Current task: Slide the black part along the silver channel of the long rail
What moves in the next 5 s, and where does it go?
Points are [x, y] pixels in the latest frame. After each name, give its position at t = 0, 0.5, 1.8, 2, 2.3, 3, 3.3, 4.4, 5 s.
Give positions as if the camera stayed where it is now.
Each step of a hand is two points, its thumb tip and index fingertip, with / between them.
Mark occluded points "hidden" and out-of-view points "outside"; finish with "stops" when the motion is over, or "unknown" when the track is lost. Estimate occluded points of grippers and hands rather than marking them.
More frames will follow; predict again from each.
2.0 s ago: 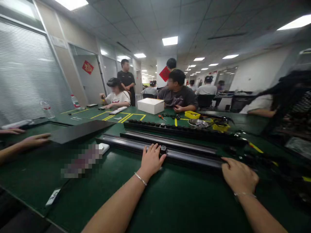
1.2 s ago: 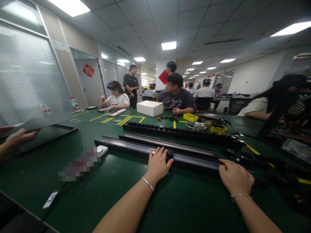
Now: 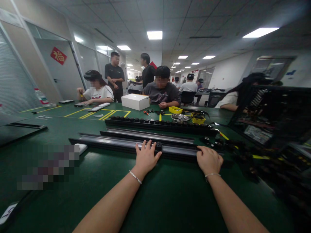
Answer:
black socket module: [158, 146] [159, 147] [165, 148] [166, 148] [168, 147] [170, 149] [170, 149] [176, 149] [182, 149]
left hand: [160, 152]/[156, 143] [162, 152]/[157, 143] [166, 154]/[163, 145] [167, 155]/[164, 146] [167, 156]/[165, 146] [168, 158]/[165, 146] [168, 158]/[166, 147] [167, 158]/[165, 149] [166, 157]/[165, 149]
right hand: [201, 151]/[197, 148] [201, 152]/[197, 147] [199, 150]/[195, 146] [189, 151]/[186, 147] [180, 155]/[177, 148] [178, 160]/[172, 152] [178, 159]/[173, 152] [182, 157]/[178, 154] [190, 157]/[185, 155]

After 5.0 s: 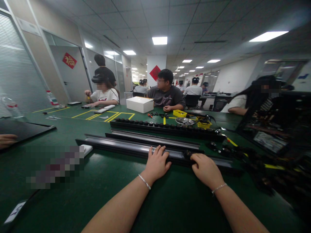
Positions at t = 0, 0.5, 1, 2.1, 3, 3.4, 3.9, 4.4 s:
black socket module: [188, 155] [190, 155] [194, 156] [201, 155] [211, 156] [216, 157] [214, 159] [222, 157]
right hand: [196, 163]/[191, 161] [199, 162]/[193, 162] [203, 161]/[197, 162] [194, 157]/[194, 160] [206, 157]/[204, 161] [212, 156]/[214, 154] [215, 158]/[211, 154] [222, 160]/[222, 151]

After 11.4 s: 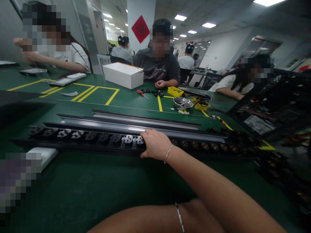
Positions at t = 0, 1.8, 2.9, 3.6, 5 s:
long black rail filled with sockets: [152, 145] [161, 147] [158, 147] stops

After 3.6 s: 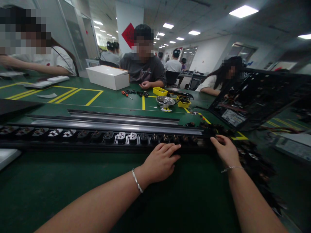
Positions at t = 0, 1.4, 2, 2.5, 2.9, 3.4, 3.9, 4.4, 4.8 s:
black socket module: [214, 138] [216, 139] [221, 140] [237, 143] hidden hidden hidden hidden hidden
right hand: [211, 137]/[214, 136] [215, 137]/[216, 136] [219, 137]/[220, 136] [234, 140]/[233, 138] [225, 145]/[225, 143] [224, 137]/[226, 130] [190, 138]/[190, 135] [191, 139]/[192, 133] [192, 139]/[193, 136]

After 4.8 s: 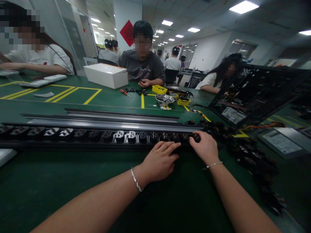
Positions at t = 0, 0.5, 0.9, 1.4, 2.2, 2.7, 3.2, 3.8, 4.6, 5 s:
black socket module: [196, 137] [198, 137] [200, 137] [200, 137] [203, 137] [204, 137] [205, 137] [207, 137] [212, 137] [213, 137]
right hand: [192, 137]/[193, 134] [193, 137]/[195, 134] [194, 137]/[196, 135] [195, 137]/[197, 135] [197, 138]/[199, 135] [197, 137]/[200, 134] [198, 137]/[202, 134] [200, 137]/[204, 131] [204, 137]/[208, 132] [205, 137]/[209, 132]

